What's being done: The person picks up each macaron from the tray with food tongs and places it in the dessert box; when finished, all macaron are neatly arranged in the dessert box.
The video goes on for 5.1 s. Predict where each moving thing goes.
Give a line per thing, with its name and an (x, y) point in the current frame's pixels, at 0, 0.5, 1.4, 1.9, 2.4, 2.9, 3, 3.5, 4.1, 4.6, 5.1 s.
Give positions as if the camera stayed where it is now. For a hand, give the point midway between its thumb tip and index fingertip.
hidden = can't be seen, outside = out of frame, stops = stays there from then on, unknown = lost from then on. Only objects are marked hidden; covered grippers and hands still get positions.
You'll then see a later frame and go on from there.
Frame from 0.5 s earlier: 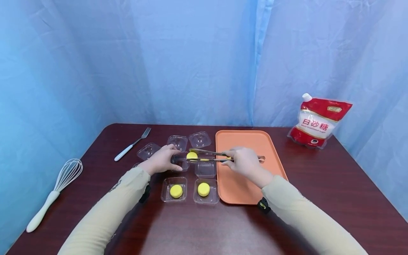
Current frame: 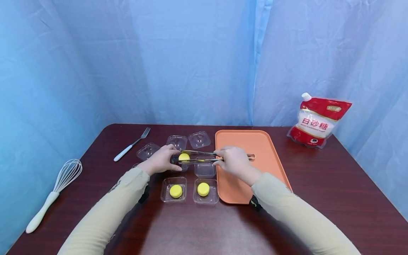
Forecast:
metal food tongs: (214, 157) (210, 158) (211, 158) (220, 157) (239, 160) (252, 161) (255, 161) (263, 162) stops
right hand: (216, 157) (214, 157) (216, 157) (223, 159) (239, 161) (254, 162) (256, 163) (264, 163) stops

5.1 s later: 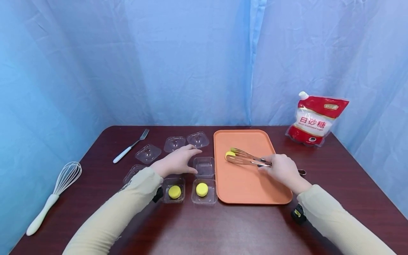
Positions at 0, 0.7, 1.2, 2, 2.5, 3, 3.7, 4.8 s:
metal food tongs: (261, 162) (262, 162) (261, 162) (262, 162) (262, 162) (262, 161) (262, 156) (246, 164)
yellow macaron: (231, 156) (231, 156) (231, 156) (231, 156) (229, 155) (230, 155) (228, 146) (210, 159)
right hand: (262, 165) (262, 166) (262, 165) (262, 165) (262, 164) (262, 163) (263, 158) (247, 166)

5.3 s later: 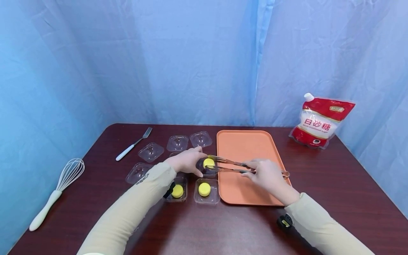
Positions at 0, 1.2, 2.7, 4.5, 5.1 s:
metal food tongs: (244, 167) (241, 167) (248, 165) (301, 166) (301, 169)
right hand: (245, 169) (242, 168) (249, 164) (301, 161) (301, 164)

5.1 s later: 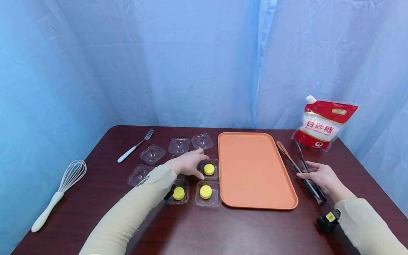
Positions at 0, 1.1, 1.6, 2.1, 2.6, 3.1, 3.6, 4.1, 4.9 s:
left hand: (211, 168) (210, 168) (207, 164) (191, 164) (172, 170) (157, 180) (151, 187) (154, 185) (155, 184)
right hand: (303, 167) (304, 165) (294, 162) (279, 172) (269, 176) (264, 177) (257, 177) (249, 178) (239, 181)

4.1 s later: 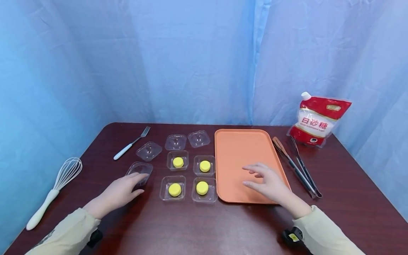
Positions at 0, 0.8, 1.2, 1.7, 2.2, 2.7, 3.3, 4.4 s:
clear plastic dessert box lid: (139, 173) (139, 174) (138, 174) (136, 171) (132, 171) (136, 169) (158, 158) (190, 162)
left hand: (150, 183) (151, 181) (153, 179) (147, 173) (140, 168) (140, 161) (156, 153) (186, 153)
right hand: (245, 175) (235, 177) (233, 177) (224, 177) (216, 177) (212, 175) (207, 170) (200, 167)

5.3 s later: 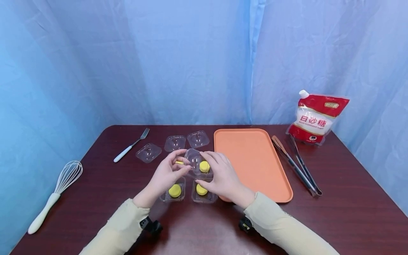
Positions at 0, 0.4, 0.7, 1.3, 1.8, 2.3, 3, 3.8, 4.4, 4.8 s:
clear plastic dessert box lid: (196, 163) (198, 166) (200, 173) (202, 180) (201, 183) (201, 185) (202, 187) stops
left hand: (193, 158) (193, 163) (196, 171) (199, 178) (199, 180) (199, 183) (201, 186) (201, 187) stops
right hand: (202, 166) (204, 169) (206, 175) (207, 180) (208, 181) (207, 183) (207, 186) (208, 188) stops

